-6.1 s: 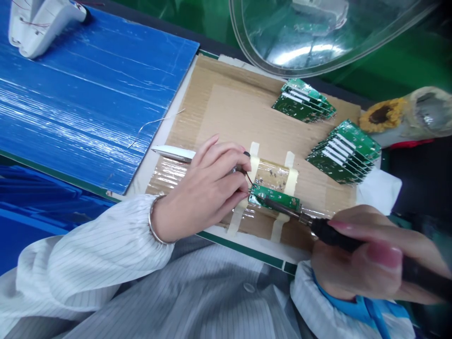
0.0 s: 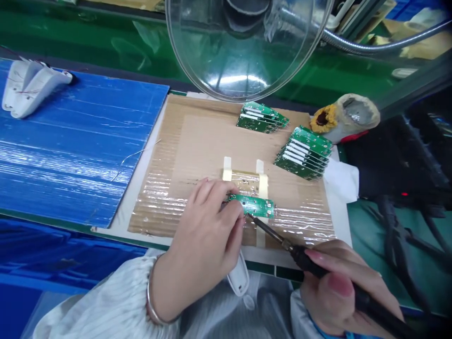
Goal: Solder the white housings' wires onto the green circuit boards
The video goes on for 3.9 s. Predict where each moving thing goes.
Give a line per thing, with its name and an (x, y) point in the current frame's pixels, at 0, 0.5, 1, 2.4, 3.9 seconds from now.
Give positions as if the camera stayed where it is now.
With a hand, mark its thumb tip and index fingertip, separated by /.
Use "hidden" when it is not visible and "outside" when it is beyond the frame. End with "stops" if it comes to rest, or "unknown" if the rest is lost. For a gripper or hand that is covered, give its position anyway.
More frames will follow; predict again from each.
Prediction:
black soldering iron: hidden hidden (336, 274) (416, 244) (331, 281)

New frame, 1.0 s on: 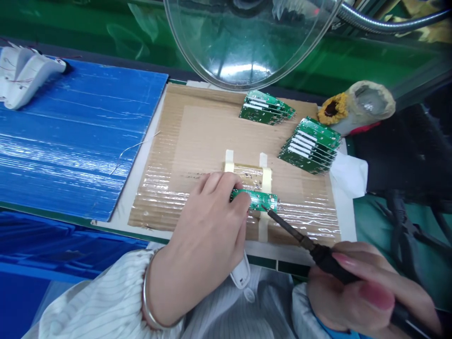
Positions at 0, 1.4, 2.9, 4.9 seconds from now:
black soldering iron: (343, 270) (432, 241) (337, 277) (292, 217)
white plastic housing with wires: (238, 264) (236, 271) (243, 270) outside
white plastic housing with wires: (32, 80) (32, 80) (32, 80) (194, 223)
left hand: (241, 212)/(244, 213) (246, 210)/(246, 215) (246, 211)/(244, 216) (179, 216)/(189, 199)
right hand: (341, 270)/(322, 255) (415, 229)/(401, 209) (305, 259)/(307, 247) (261, 206)/(264, 182)

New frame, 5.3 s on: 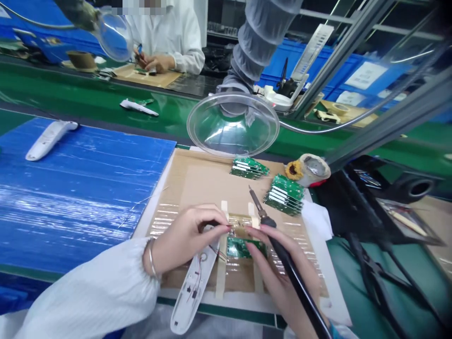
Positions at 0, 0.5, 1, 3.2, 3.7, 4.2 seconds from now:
black soldering iron: (286, 261) (279, 258) (301, 261) (301, 269) (306, 267) (312, 265)
white plastic housing with wires: (194, 280) (197, 286) (194, 293) (187, 287) (186, 287) (185, 301)
left hand: (230, 228)/(230, 232) (233, 235)/(236, 238) (228, 238)/(225, 245) (227, 236)/(223, 243) (225, 237)/(223, 244) (210, 266)/(219, 263)
right hand: (252, 250)/(260, 228) (245, 242)/(255, 226) (276, 246)/(280, 226) (289, 251)/(276, 247) unknown

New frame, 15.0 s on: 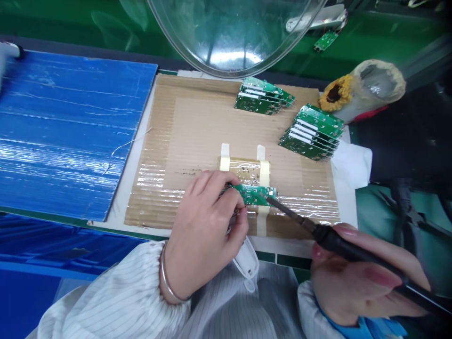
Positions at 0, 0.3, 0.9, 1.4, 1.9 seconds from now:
black soldering iron: hidden (320, 236) (386, 261) (411, 266) (419, 261)
white plastic housing with wires: (239, 245) (228, 234) (221, 273) (219, 277) (218, 276)
green circuit board: (254, 195) (251, 195) (267, 217) (276, 227) (278, 229)
left hand: (240, 208)/(242, 211) (217, 212)/(224, 183) (212, 231)/(211, 184) (210, 227)/(205, 179) (207, 229)/(208, 181)

